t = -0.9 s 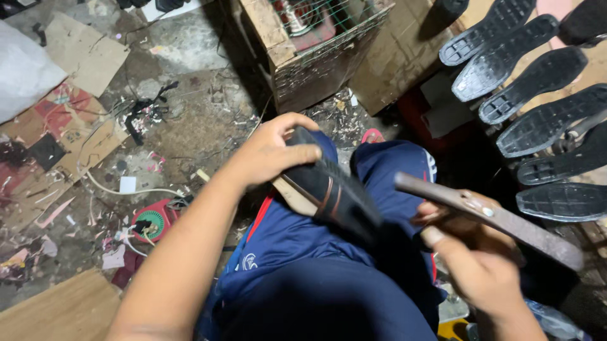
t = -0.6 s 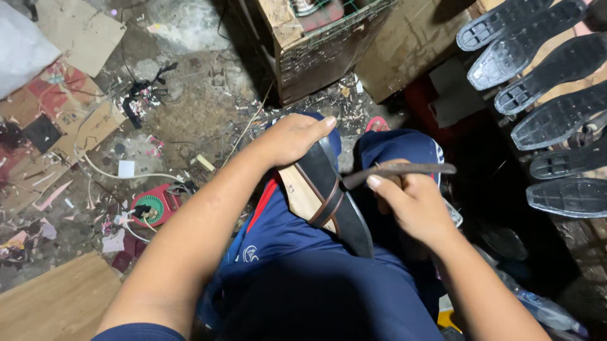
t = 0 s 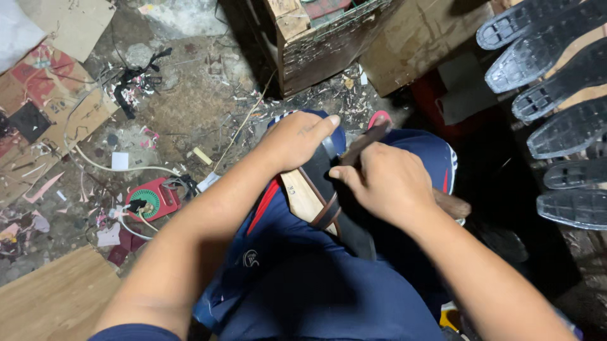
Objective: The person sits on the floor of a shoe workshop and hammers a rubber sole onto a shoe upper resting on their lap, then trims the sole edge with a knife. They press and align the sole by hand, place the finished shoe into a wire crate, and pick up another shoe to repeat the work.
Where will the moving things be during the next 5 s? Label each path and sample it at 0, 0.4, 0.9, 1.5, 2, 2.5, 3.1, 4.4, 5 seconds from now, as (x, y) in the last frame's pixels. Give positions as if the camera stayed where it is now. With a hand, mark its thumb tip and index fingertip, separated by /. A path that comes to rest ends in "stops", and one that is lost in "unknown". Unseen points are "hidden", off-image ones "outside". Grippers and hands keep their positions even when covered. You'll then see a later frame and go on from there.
black shoe with brown strap on wooden last: (322, 197) (328, 199) (331, 198) (353, 208) (382, 237) (394, 261) (367, 238) (345, 225) (362, 194)
cobbler's hammer with wooden handle: (372, 156) (390, 187) (383, 174) (458, 222) (507, 285) (524, 304) (471, 245) (478, 329) (428, 278)
left hand: (335, 122)/(320, 141) (334, 124)/(321, 146) (337, 124)/(324, 146) (352, 204)/(373, 153) (399, 269)/(401, 206) (411, 303)/(425, 233) (371, 278)/(403, 199) (300, 197)/(347, 193) (354, 185)/(375, 186)
right hand: (340, 174)/(367, 170) (348, 178)/(368, 174) (344, 169)/(366, 162) (393, 202)/(423, 202) (427, 254)/(466, 253) (450, 295)/(486, 273) (402, 256)/(438, 256) (398, 284)/(441, 292) (381, 248)/(405, 258)

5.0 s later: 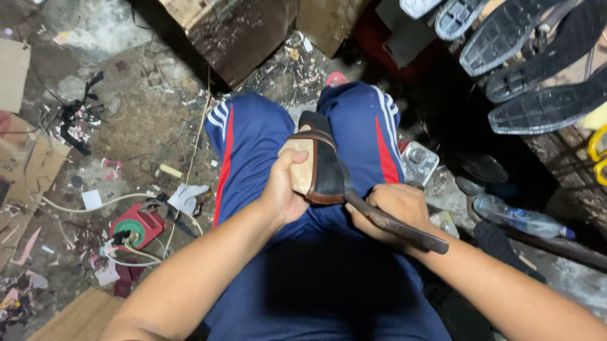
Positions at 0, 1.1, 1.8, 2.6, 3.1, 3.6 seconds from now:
black shoe with brown strap on wooden last: (317, 161) (263, 137) (258, 124) (249, 122) (258, 118) (248, 112)
cobbler's hammer with wooden handle: (396, 224) (376, 203) (360, 166) (367, 143) (343, 189) (339, 201)
left hand: (304, 155)/(328, 149) (238, 155)/(283, 135) (240, 146)/(280, 132) (231, 141)/(267, 124) (242, 133)/(267, 120) (233, 132)/(262, 114)
right hand: (345, 209)/(370, 211) (326, 208)/(348, 202) (300, 176)/(324, 166) (362, 170)/(361, 124) (312, 196)/(302, 171) (303, 185)/(293, 163)

